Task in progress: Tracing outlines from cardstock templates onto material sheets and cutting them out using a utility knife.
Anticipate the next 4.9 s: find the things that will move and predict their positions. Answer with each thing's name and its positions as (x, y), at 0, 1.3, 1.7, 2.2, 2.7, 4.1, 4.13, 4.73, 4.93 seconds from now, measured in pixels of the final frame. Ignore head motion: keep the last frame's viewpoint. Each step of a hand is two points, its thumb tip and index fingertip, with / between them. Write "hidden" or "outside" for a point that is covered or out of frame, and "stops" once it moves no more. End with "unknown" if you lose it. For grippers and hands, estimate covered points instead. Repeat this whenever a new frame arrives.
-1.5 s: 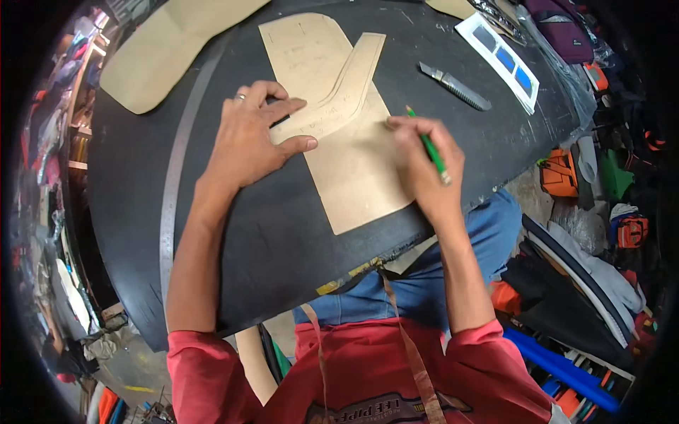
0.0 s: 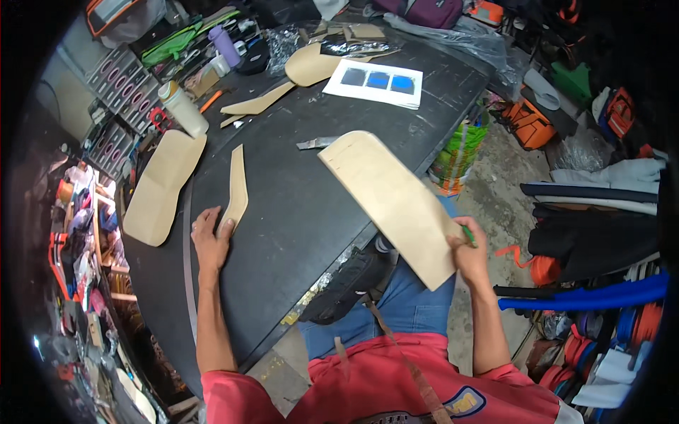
angled cardstock strip template: (238, 197) (225, 186) (221, 192) stops
long cardstock panel with one rounded corner: (393, 207) (366, 117) (342, 137) (373, 126) hidden (377, 92) (376, 91) (401, 87) (409, 87)
wide creased cardstock template: (163, 187) (163, 187) (161, 191) (318, 110) (395, 110) (419, 80) (419, 80) (399, 60) (417, 64)
green pencil: (468, 234) (445, 105) (427, 117) (430, 126) (462, 111) (485, 96) (485, 97) (465, 71) (480, 72)
clear plastic bag of cardstock pieces: (345, 38) (345, 38) (345, 38) (345, 38) (345, 38) (332, 38) (334, 39) (347, 23) (342, 23)
left hand: (226, 222)/(216, 210) (226, 211)/(214, 203) (179, 210)/(177, 193) (314, 126)/(293, 120) (395, 126)/(361, 139) (349, 66)/(350, 56) (348, 64)/(349, 54) (344, 32)/(356, 26) (346, 32)/(351, 25)
right hand: (448, 236)/(450, 222) (429, 118)/(426, 110) (406, 132)/(404, 122) (412, 131)/(409, 128) (449, 107)/(437, 117) (469, 101)/(466, 103) (468, 101)/(466, 103) (451, 77)/(446, 75) (468, 80)/(462, 76)

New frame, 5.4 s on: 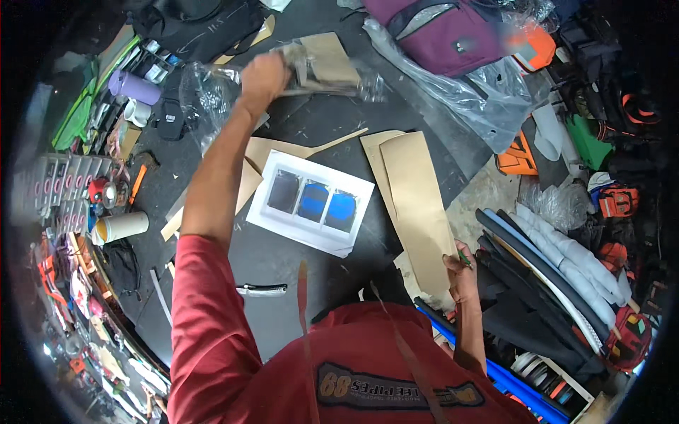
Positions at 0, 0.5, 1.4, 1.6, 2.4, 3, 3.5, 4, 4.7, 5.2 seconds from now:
long cardstock panel with one rounded corner: (384, 191) (384, 205) (385, 232) (405, 190) hidden hidden hidden hidden hidden hidden
wide creased cardstock template: (421, 210) (419, 114) (437, 226) (457, 192) (421, 191) (416, 164) (362, 92) (344, 29) (334, 67) (334, 67)
green pencil: (465, 259) (463, 141) (498, 237) (511, 214) (478, 235) (464, 207) (415, 124) hidden hidden (298, 228)
clear plastic bag of cardstock pieces: (292, 72) (271, 65) (370, 98) (363, 92) (363, 91) (358, 93) (346, 98) (350, 70) (346, 77) (346, 77)
short cardstock strip with a tapered tip: (172, 226) (172, 226) (172, 226) (172, 226) (172, 226) (172, 226) (172, 226) (172, 226) (172, 226) (183, 210)
left hand: (283, 68)/(276, 68) (295, 16)/(282, 16) (366, 123)/(366, 118) (350, 146)/(360, 127) (370, 160)/(389, 126) (386, 173)/(412, 142) (399, 189)/(418, 157) (416, 142)/(426, 107) (201, 227)/(194, 216) (194, 225)/(180, 206)
right hand: (443, 260)/(449, 241) (449, 147)/(446, 125) (484, 253)/(477, 234) (496, 226)/(491, 205) (459, 237)/(458, 223) (444, 209)/(443, 192) (400, 124)/(399, 110) (382, 36)/(378, 29) (398, 216)/(402, 215) (295, 241)/(296, 224)

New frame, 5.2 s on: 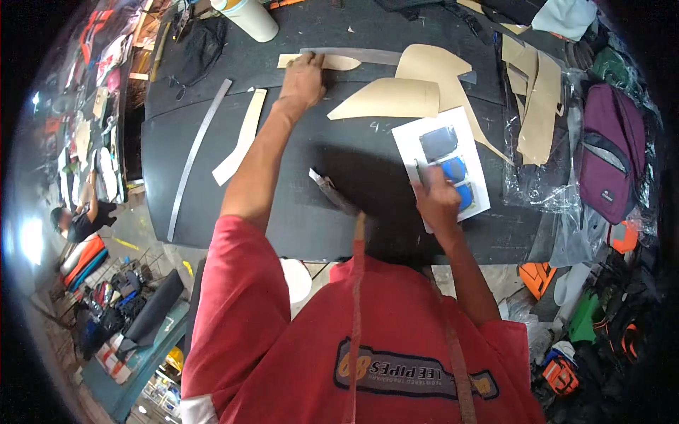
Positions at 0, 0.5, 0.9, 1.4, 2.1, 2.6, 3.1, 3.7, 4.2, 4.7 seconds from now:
green pencil: (421, 178) (419, 181) (419, 181) (419, 181) (437, 169) (369, 208) (388, 177) (333, 193) (299, 149) (306, 167)
short cardstock strip with a tapered tip: (318, 61) (314, 61) (268, 80) (293, 168) (294, 162) (291, 165) (288, 165) (285, 166) (278, 160) (277, 163)
gray utility knife: (333, 192) (330, 193) (353, 187) (374, 187) (384, 193) (384, 193) (380, 171) (385, 181) stops
left hand: (315, 83)/(320, 56) (336, 84)/(322, 67) (255, 103)/(256, 97) (282, 170)/(287, 158) (275, 178)/(277, 163) (275, 179)/(272, 163) (282, 182)/(287, 166) (288, 185)/(285, 170) (284, 182)/(284, 170) (286, 180)/(280, 162)
right hand: (407, 185)/(422, 174) (346, 208)/(348, 189) (362, 207)/(367, 191) (389, 197)/(394, 186) (436, 175)/(441, 176) (362, 207)/(367, 216) (374, 172)/(372, 174) (316, 179)/(314, 170) (288, 147)/(284, 133) (292, 168)/(300, 167)

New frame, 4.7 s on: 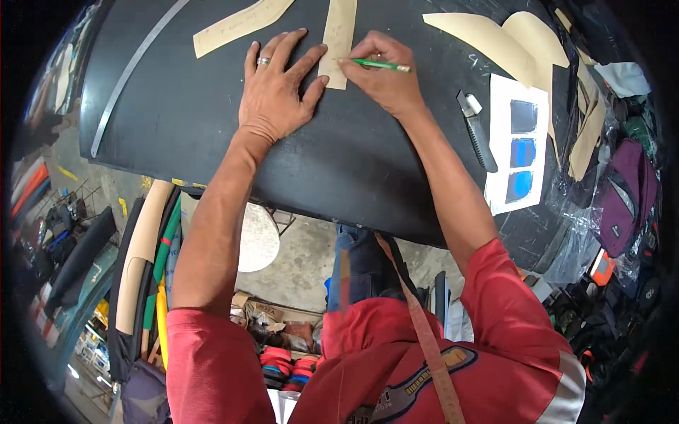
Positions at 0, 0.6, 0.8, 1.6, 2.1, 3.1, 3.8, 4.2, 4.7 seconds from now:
green pencil: (377, 65) (372, 75) (376, 74) (377, 71) (379, 71) (389, 64) (390, 63) (390, 60) (430, 79)
right hand: (344, 61)/(357, 64) (340, 69)/(351, 71) (343, 67)/(355, 71) (345, 62)/(361, 66) (346, 62)/(362, 67) (355, 56)/(370, 59) (356, 54)/(371, 61) (357, 51)/(371, 56) (393, 64)/(412, 86)

